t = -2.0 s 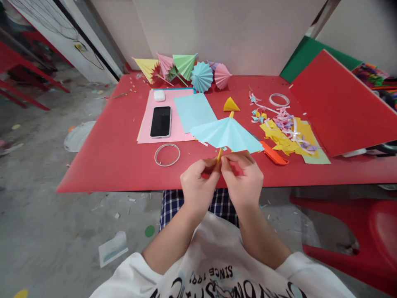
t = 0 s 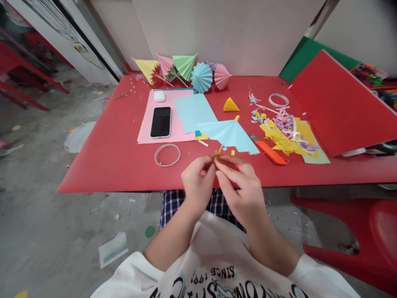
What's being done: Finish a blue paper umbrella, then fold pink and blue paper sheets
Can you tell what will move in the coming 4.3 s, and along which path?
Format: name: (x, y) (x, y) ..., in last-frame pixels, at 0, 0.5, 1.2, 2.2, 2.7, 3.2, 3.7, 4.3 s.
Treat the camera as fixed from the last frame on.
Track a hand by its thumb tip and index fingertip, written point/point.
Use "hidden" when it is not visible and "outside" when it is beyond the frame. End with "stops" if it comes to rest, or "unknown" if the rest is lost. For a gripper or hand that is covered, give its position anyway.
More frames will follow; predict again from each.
light blue paper umbrella with yellow stick: (229, 135) (237, 141) (236, 136) (238, 136) (238, 137) (237, 136) (235, 139) (227, 139)
left hand: (214, 162)/(217, 160) (221, 166)/(221, 167) (226, 169)/(228, 171) (231, 173)/(232, 177) (228, 172)/(228, 172) (224, 170)/(224, 167) (224, 171)/(225, 171) (222, 165)/(223, 167)
right hand: (222, 173)/(214, 161) (225, 159)/(223, 157) (230, 156)/(227, 158) (231, 157)/(229, 163) (229, 158)/(227, 159) (233, 155)/(226, 156) (227, 157)/(227, 157) (229, 152)/(226, 153)

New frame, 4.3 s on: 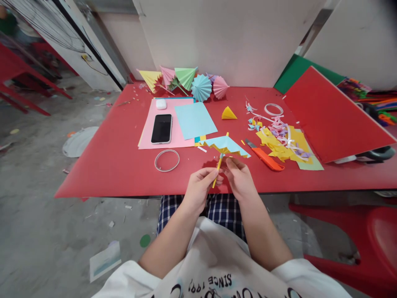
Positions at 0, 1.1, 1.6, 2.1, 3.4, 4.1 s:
left hand: (219, 170)/(220, 173) (220, 172)/(223, 177) (218, 176)/(218, 176) (220, 176)/(220, 176) (223, 182)/(222, 180) (220, 177)/(220, 178)
right hand: (227, 159)/(224, 159) (219, 163)/(217, 165) (218, 163)/(220, 161) (221, 162)/(220, 162) (225, 156)/(226, 157) (221, 160)/(220, 160)

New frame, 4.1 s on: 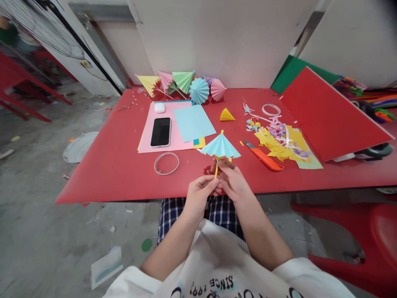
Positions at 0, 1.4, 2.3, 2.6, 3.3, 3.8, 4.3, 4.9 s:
light blue paper umbrella with yellow stick: (220, 147) (225, 148) (185, 107) (184, 106) (198, 108) (197, 113) (196, 114) (181, 132)
left hand: (219, 179)/(220, 179) (225, 184)/(226, 183) (194, 133)/(194, 134) (192, 130)/(192, 131) (199, 137)/(202, 138) (200, 137)/(203, 140) (193, 134)/(196, 143) (181, 117)/(186, 121)
right hand: (219, 161)/(219, 162) (227, 155)/(226, 157) (205, 169)/(202, 164) (204, 169)/(197, 162) (204, 115)/(199, 118) (197, 123)/(195, 127) (196, 125)/(195, 129) (186, 139)/(187, 143)

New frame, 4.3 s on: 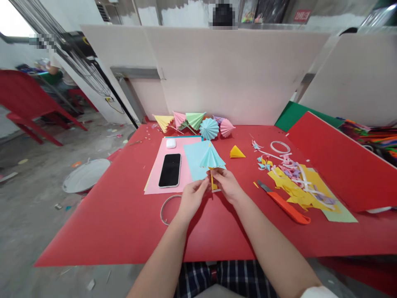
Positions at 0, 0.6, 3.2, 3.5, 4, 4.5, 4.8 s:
light blue paper umbrella with yellow stick: (212, 158) (196, 177) (215, 157) (204, 159) (213, 164) (209, 172) (207, 165)
left hand: (208, 180)/(211, 188) (197, 163)/(200, 164) (205, 189)/(207, 187) (203, 184)/(206, 189) (205, 188)/(207, 190) stops
right hand: (211, 170)/(209, 173) (200, 184)/(200, 188) (210, 174)/(213, 175) (202, 181)/(202, 181) (208, 177)/(207, 173) (204, 183)/(207, 180) (207, 176)/(205, 179)

